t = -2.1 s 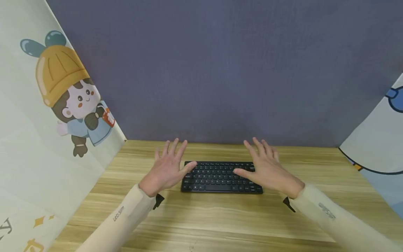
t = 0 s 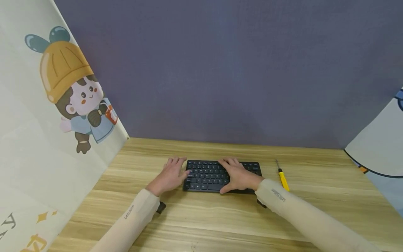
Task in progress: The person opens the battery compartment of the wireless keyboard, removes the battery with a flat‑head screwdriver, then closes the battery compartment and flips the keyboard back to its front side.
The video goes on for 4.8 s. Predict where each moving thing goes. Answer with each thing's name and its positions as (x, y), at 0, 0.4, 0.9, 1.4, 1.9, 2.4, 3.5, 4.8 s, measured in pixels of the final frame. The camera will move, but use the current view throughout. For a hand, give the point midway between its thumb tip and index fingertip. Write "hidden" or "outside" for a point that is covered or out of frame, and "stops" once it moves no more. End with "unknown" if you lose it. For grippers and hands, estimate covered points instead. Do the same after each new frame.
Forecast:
black wireless keyboard: (223, 176) (223, 176) (223, 176) (224, 174) (224, 169) (222, 164) (218, 160) (220, 159)
left hand: (190, 165) (191, 168) (193, 168) (194, 163) (194, 151) (191, 139) (197, 131) (211, 132)
right hand: (220, 177) (219, 178) (219, 178) (219, 175) (222, 168) (224, 164) (221, 161) (223, 155)

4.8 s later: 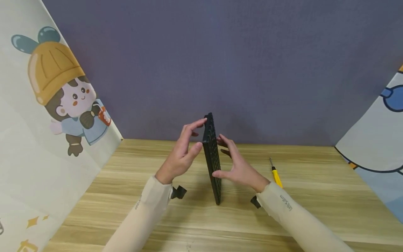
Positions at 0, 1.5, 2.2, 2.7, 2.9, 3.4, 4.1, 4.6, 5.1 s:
black wireless keyboard: (213, 158) (218, 158) (219, 158) (222, 158) (222, 158) (228, 158) (237, 159) (245, 161) (247, 162)
left hand: (204, 131) (212, 131) (217, 137) (220, 140) (222, 142) (229, 149) (235, 162) (235, 173) (233, 177)
right hand: (217, 154) (225, 141) (229, 133) (232, 129) (231, 129) (237, 129) (253, 134) (267, 138) (273, 142)

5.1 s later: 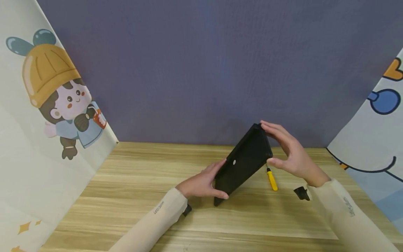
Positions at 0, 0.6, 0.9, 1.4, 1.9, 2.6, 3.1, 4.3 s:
black wireless keyboard: (242, 163) (238, 164) (232, 164) (224, 167) (220, 170) (215, 176) (214, 179) (214, 180)
left hand: (229, 178) (221, 178) (215, 177) (208, 177) (203, 177) (199, 179) stops
right hand: (266, 143) (267, 149) (263, 151) (256, 155) (251, 162) (244, 174) (243, 181) (240, 174)

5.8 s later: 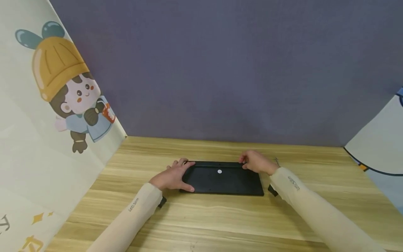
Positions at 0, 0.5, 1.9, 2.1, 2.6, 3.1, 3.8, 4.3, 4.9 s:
small black battery cover: (243, 165) (243, 165) (244, 157) stops
right hand: (244, 166) (244, 167) (246, 157) (246, 157) (244, 156) (244, 155) (248, 162) (253, 173) (257, 181)

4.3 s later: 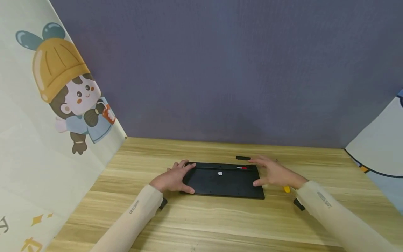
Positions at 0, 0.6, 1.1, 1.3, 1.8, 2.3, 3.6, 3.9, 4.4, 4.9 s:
yellow-handled screwdriver: (286, 188) (286, 188) (286, 188) (286, 188) (286, 188) (286, 188) (287, 170) (289, 165) (274, 160) (257, 161)
right hand: (253, 173) (258, 182) (258, 182) (258, 182) (259, 181) (276, 173) (294, 168) (296, 159) (285, 154) (267, 156)

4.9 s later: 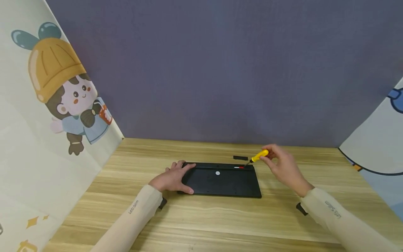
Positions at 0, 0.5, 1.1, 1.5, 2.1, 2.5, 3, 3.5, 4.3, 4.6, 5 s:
yellow-handled screwdriver: (256, 157) (255, 159) (254, 159) (262, 158) (265, 159) (272, 158) (276, 165) (276, 172) stops
right hand: (264, 155) (262, 157) (262, 156) (272, 157) (278, 157) (284, 157) (286, 173) (284, 183) (286, 179) (277, 171) (257, 180)

